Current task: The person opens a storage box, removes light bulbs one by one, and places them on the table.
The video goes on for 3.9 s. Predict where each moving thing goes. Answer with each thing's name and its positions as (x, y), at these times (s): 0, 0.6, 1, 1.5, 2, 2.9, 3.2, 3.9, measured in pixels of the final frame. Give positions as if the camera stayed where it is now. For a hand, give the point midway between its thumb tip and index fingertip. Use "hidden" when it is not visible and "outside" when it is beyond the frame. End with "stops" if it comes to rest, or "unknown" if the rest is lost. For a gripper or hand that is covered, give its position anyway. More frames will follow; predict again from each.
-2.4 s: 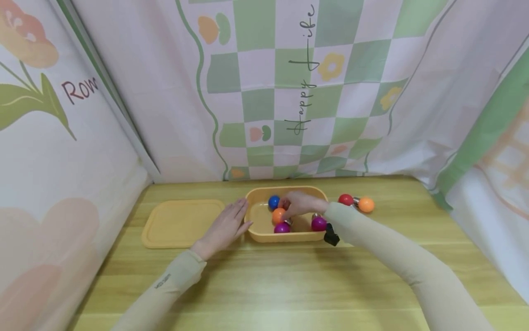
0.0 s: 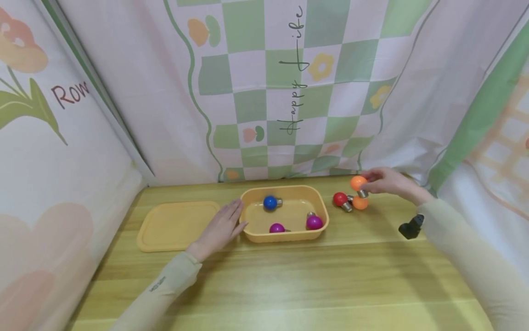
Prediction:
orange light bulb: (359, 185) (372, 191) (376, 193) (377, 198) (374, 198) (372, 197) stops
right hand: (370, 183) (385, 189) (388, 192) (389, 196) (388, 196) stops

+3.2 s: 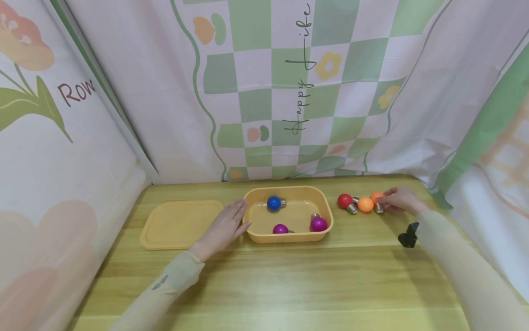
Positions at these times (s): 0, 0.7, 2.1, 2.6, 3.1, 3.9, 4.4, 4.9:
right hand: (392, 198) (391, 199) (384, 188) (359, 190) (332, 201) (301, 221) (293, 227) (291, 229)

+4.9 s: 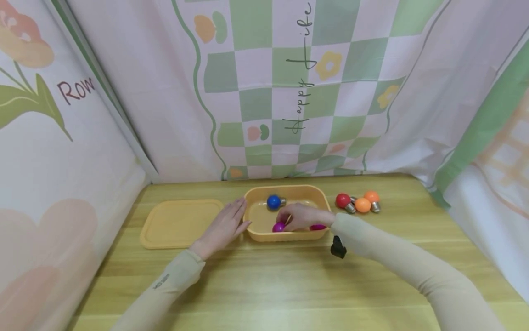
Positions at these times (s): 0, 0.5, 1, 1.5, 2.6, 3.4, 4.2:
purple light bulb: (279, 227) (282, 224) (292, 215) (308, 205) (358, 190) (381, 190) (389, 196)
right hand: (291, 228) (293, 224) (303, 215) (319, 204) (369, 189) (392, 188) (403, 194)

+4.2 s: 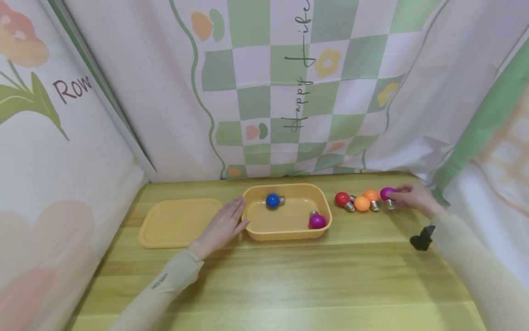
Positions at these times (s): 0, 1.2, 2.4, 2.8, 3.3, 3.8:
right hand: (402, 192) (400, 198) (391, 184) (370, 184) (347, 192) (331, 200)

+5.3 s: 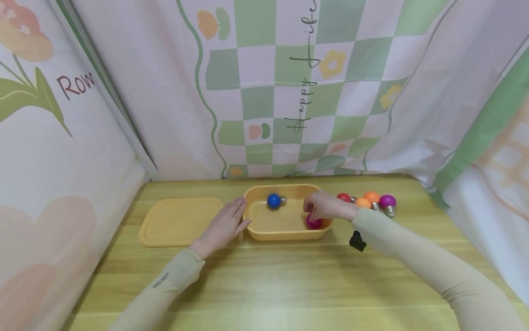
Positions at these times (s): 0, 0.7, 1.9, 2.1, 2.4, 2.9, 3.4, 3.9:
purple light bulb: (314, 222) (309, 218) (305, 207) (308, 201) (319, 193) (341, 187) (367, 185) (387, 186)
right hand: (321, 216) (319, 217) (313, 207) (316, 201) (327, 194) (350, 188) (375, 184) (397, 185)

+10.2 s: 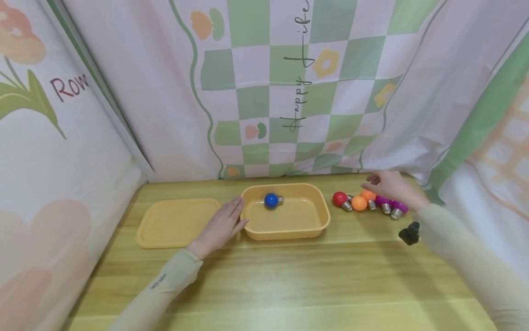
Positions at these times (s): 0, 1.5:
right hand: (375, 183) (291, 195)

